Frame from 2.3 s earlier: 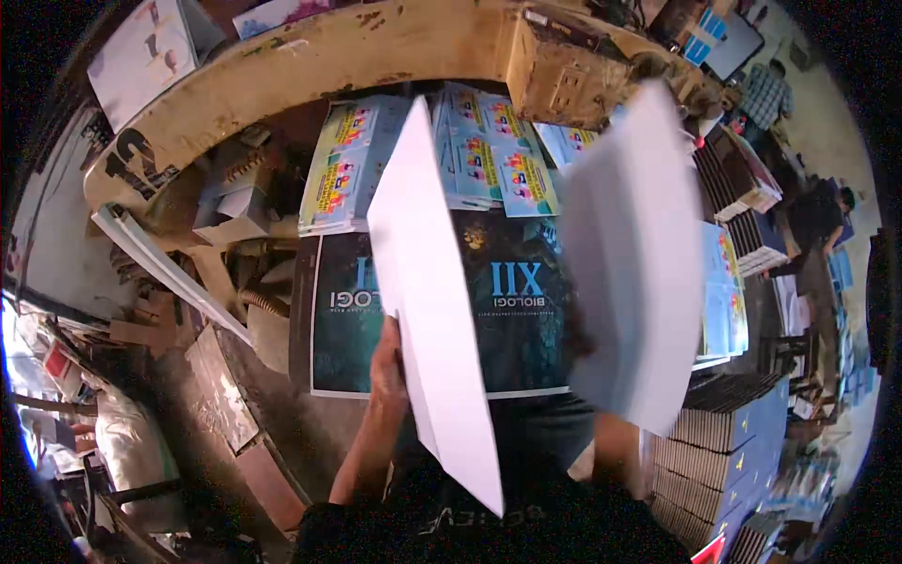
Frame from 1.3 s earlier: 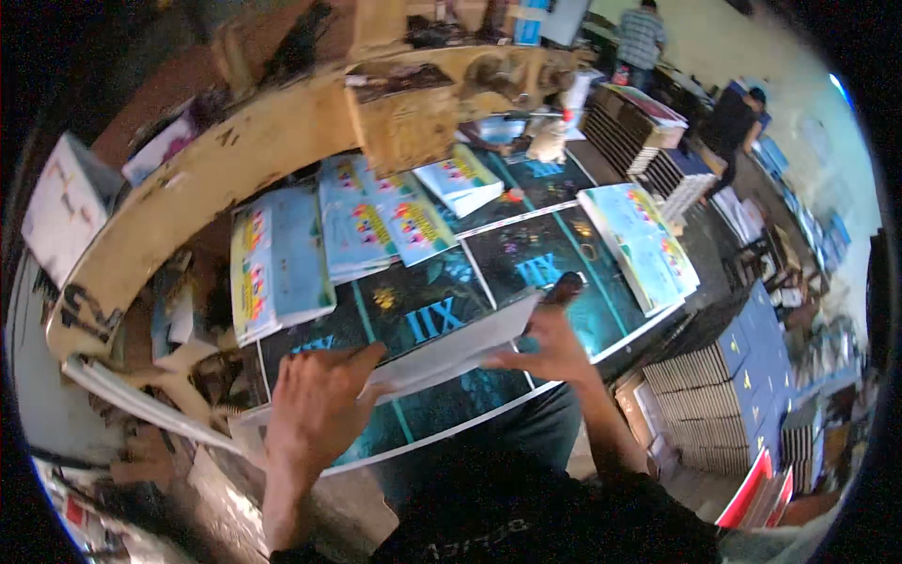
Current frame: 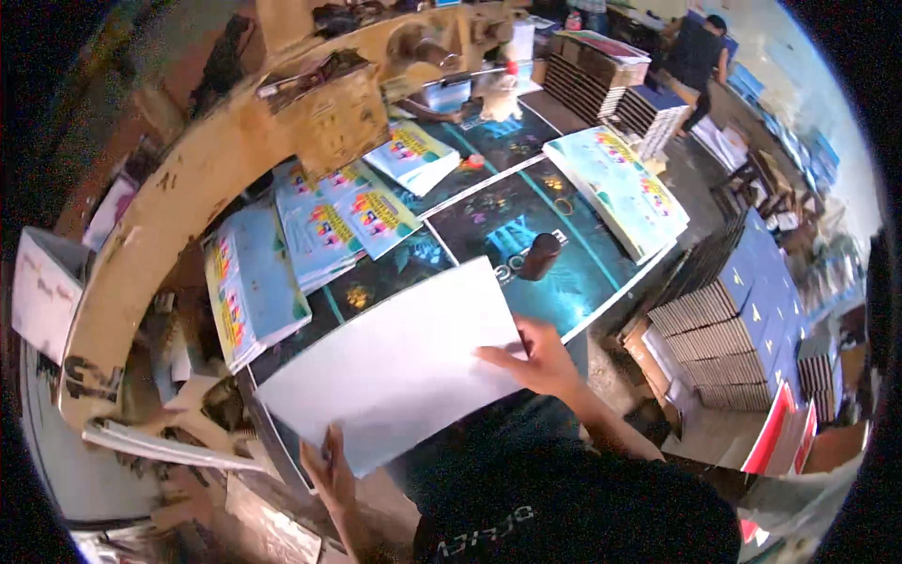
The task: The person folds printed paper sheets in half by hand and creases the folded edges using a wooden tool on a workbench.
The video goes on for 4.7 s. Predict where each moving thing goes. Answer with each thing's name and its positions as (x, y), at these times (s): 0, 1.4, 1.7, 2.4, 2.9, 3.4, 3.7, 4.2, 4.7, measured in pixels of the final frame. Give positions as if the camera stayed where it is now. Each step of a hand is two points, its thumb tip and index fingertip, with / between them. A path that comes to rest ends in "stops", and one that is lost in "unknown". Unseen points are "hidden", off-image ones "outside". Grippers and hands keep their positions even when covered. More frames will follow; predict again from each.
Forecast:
printed booklet cover sheets with white backs: (395, 367) (427, 395) (434, 393) (409, 360) stops
brown wooden creasing tool: (540, 257) (540, 257) (540, 257) (540, 257) (540, 257) (536, 258) (454, 380) (460, 357) (470, 359)
left hand: (332, 434)/(300, 430) (380, 477)/(366, 441) (372, 459)/(347, 433) (353, 397)/(309, 358) (407, 327)/(376, 295) (390, 330)/(362, 301) (383, 344)/(361, 305) (406, 328)/(378, 303) (430, 313)/(410, 284)
right hand: (482, 354)/(482, 330) (548, 364)/(501, 358) (522, 377)/(498, 348) (472, 339)/(479, 295) (478, 315)/(495, 262) (519, 275)/(532, 227) (447, 400)/(419, 377) (458, 387)/(443, 346) (461, 379)/(443, 353)

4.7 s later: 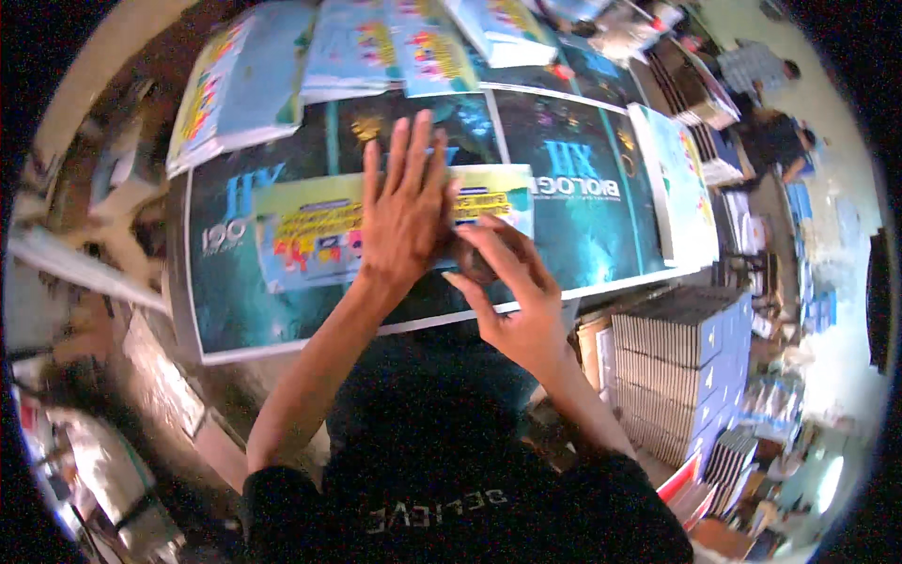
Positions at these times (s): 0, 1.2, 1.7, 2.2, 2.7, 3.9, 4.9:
printed booklet cover sheets with white backs: (395, 226) (386, 227) (382, 218) (379, 209) (389, 208) (386, 249) (448, 197)
brown wooden creasing tool: (481, 257) (556, 239) (543, 224) (311, 268) (277, 275) (607, 194) (607, 194)
left hand: (447, 182)/(440, 137) (473, 189)/(461, 144) (485, 199)/(464, 144) (480, 187)/(443, 125) (478, 182)/(456, 131) (267, 295)/(296, 269) (381, 185)/(387, 173)
right hand: (461, 276)/(462, 229) (565, 261)/(580, 220) (528, 233)/(546, 184) (312, 300)/(276, 260) (294, 303)/(240, 277) (395, 296)/(454, 195) unknown

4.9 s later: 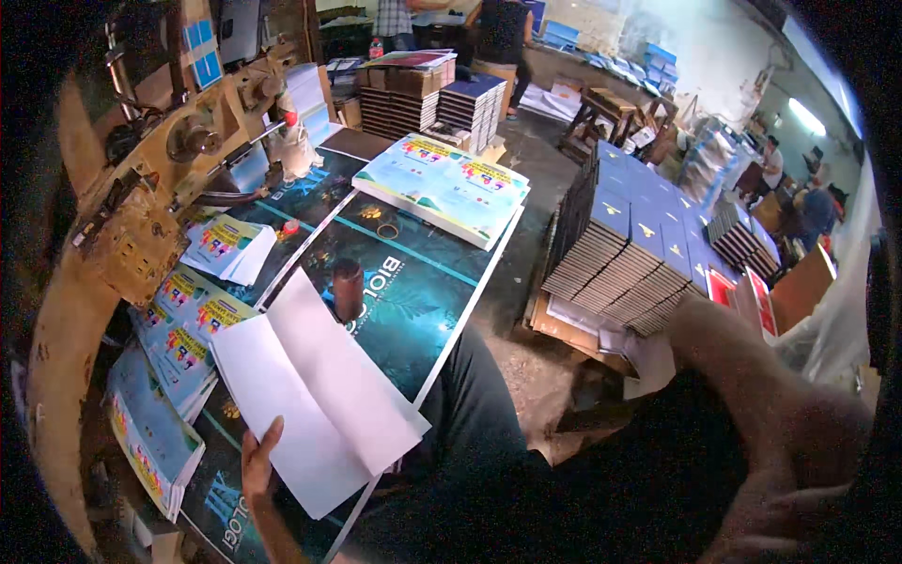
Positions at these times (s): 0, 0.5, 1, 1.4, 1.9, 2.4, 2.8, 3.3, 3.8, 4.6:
printed booklet cover sheets with white backs: (317, 392) (310, 401) (311, 397) (311, 398) (317, 394) (312, 396) (313, 399) (297, 383) (271, 338) (309, 392)
left hand: (275, 430)/(274, 415) (248, 435)/(268, 422) (269, 433)/(274, 422) (267, 435)/(267, 423) (278, 429)/(274, 425) (270, 437)/(272, 424) (264, 436)/(267, 425) (247, 440)/(263, 425) (280, 434)/(279, 425) (288, 431)/(293, 420)

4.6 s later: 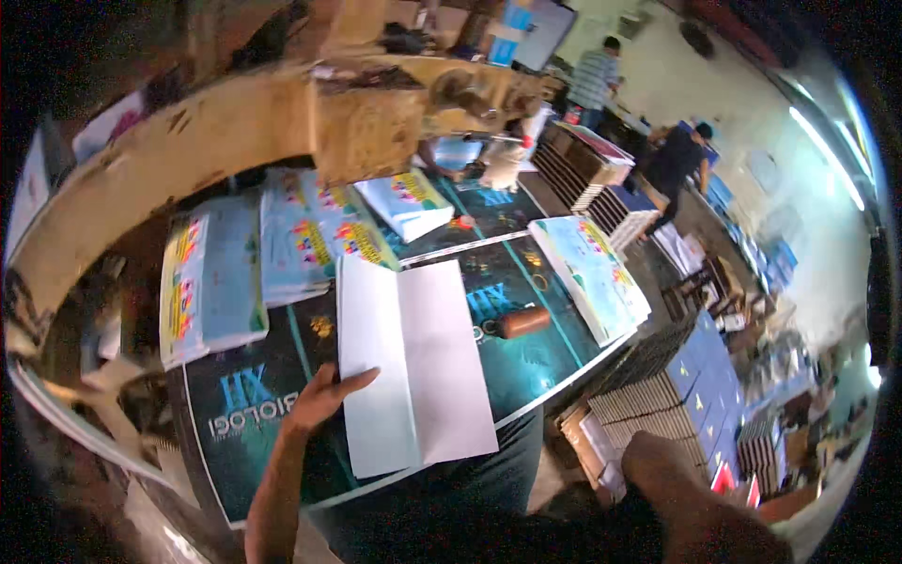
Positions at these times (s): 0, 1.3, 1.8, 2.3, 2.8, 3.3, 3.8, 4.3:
printed booklet cover sheets with white backs: (409, 360) (408, 377) (387, 322) (400, 374) (413, 368) (390, 372) (420, 366) (409, 360)
brown wooden creasing tool: (523, 323) (523, 323) (523, 323) (523, 323) (515, 321) (510, 241) (519, 245) (519, 245)
left hand: (369, 378)/(371, 370) (387, 378)/(400, 370) (410, 380)/(410, 365) (389, 386)/(387, 361) (342, 368)/(331, 350) (308, 363)/(318, 346) (391, 382)/(367, 356) (378, 382)/(359, 364)

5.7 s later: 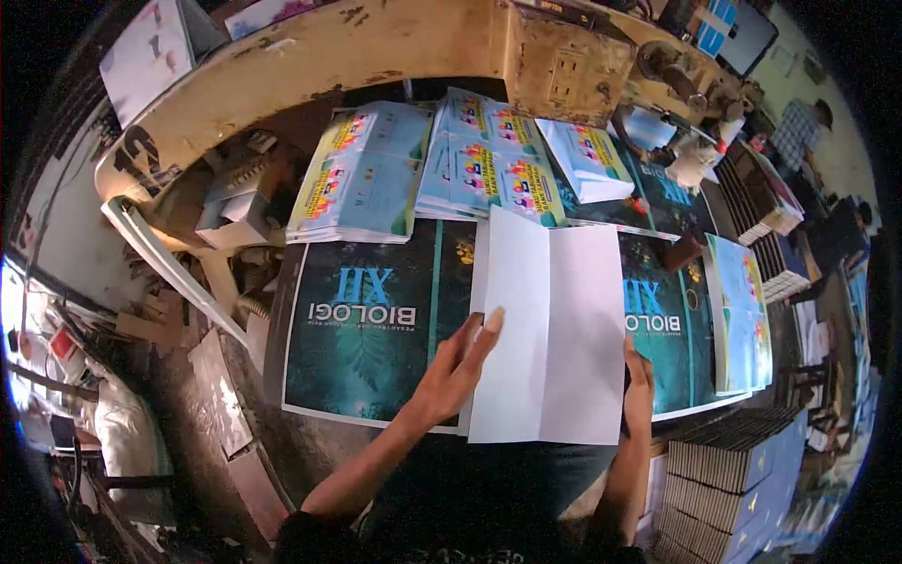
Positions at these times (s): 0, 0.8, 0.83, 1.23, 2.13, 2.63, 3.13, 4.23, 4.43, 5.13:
printed booklet cover sheets with white backs: (536, 331) (404, 360) (402, 362) (384, 374) (436, 376) (317, 269) (343, 176) (370, 170) stops
printed booklet cover sheets with white backs: (592, 336) (576, 327) (573, 326) (559, 327) (588, 310) stops
left hand: (496, 335)/(492, 329) (321, 334)/(298, 296) (321, 339)/(298, 299) (287, 350)/(297, 331) (315, 383)/(317, 359) (275, 328)/(282, 312) (308, 210)/(322, 204) (586, 314)/(587, 296) outside/(679, 560) unknown
right hand: (627, 344)/(616, 341) (618, 343)/(615, 340) (620, 342)/(615, 338) (609, 342)/(616, 326) (571, 373)/(559, 345) (634, 338)/(640, 314) (642, 342)/(651, 331) (650, 330)/(653, 335) (659, 322)/(656, 336) (722, 166)/(734, 146)

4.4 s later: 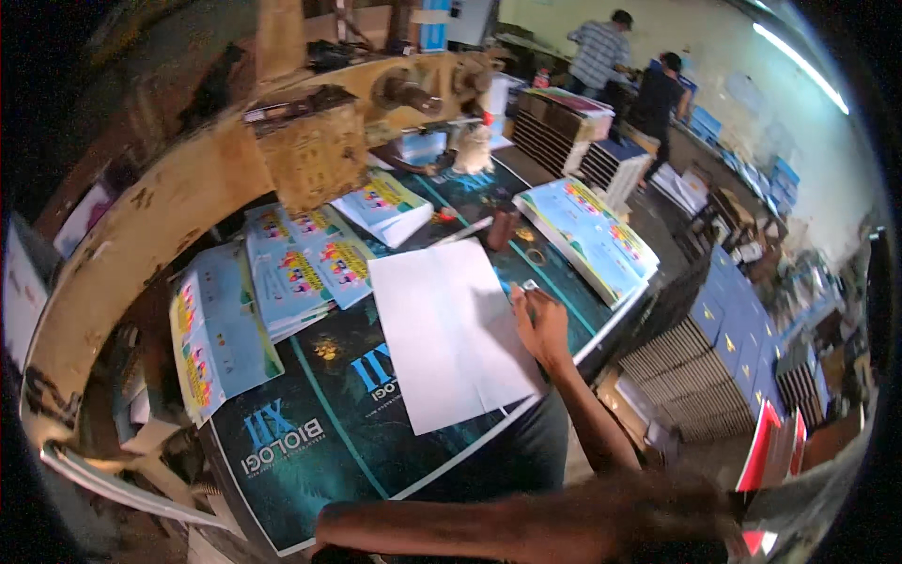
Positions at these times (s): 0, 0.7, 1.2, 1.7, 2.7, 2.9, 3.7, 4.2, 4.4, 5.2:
left hand: (639, 498)/(662, 457) outside/(705, 543) outside/(674, 508) outside/(670, 514) outside/(615, 511) outside/(613, 516) outside/(608, 533) outside/(602, 556) outside outside
right hand: (522, 296)/(528, 308) (493, 143)/(495, 120) (479, 84)/(471, 57) (491, 62)/(480, 41) (486, 35)/(486, 18) (488, 33)/(487, 16) (499, 37)/(491, 11) (492, 58)/(487, 25) (508, 45)/(506, 16) (549, 129)/(547, 100)

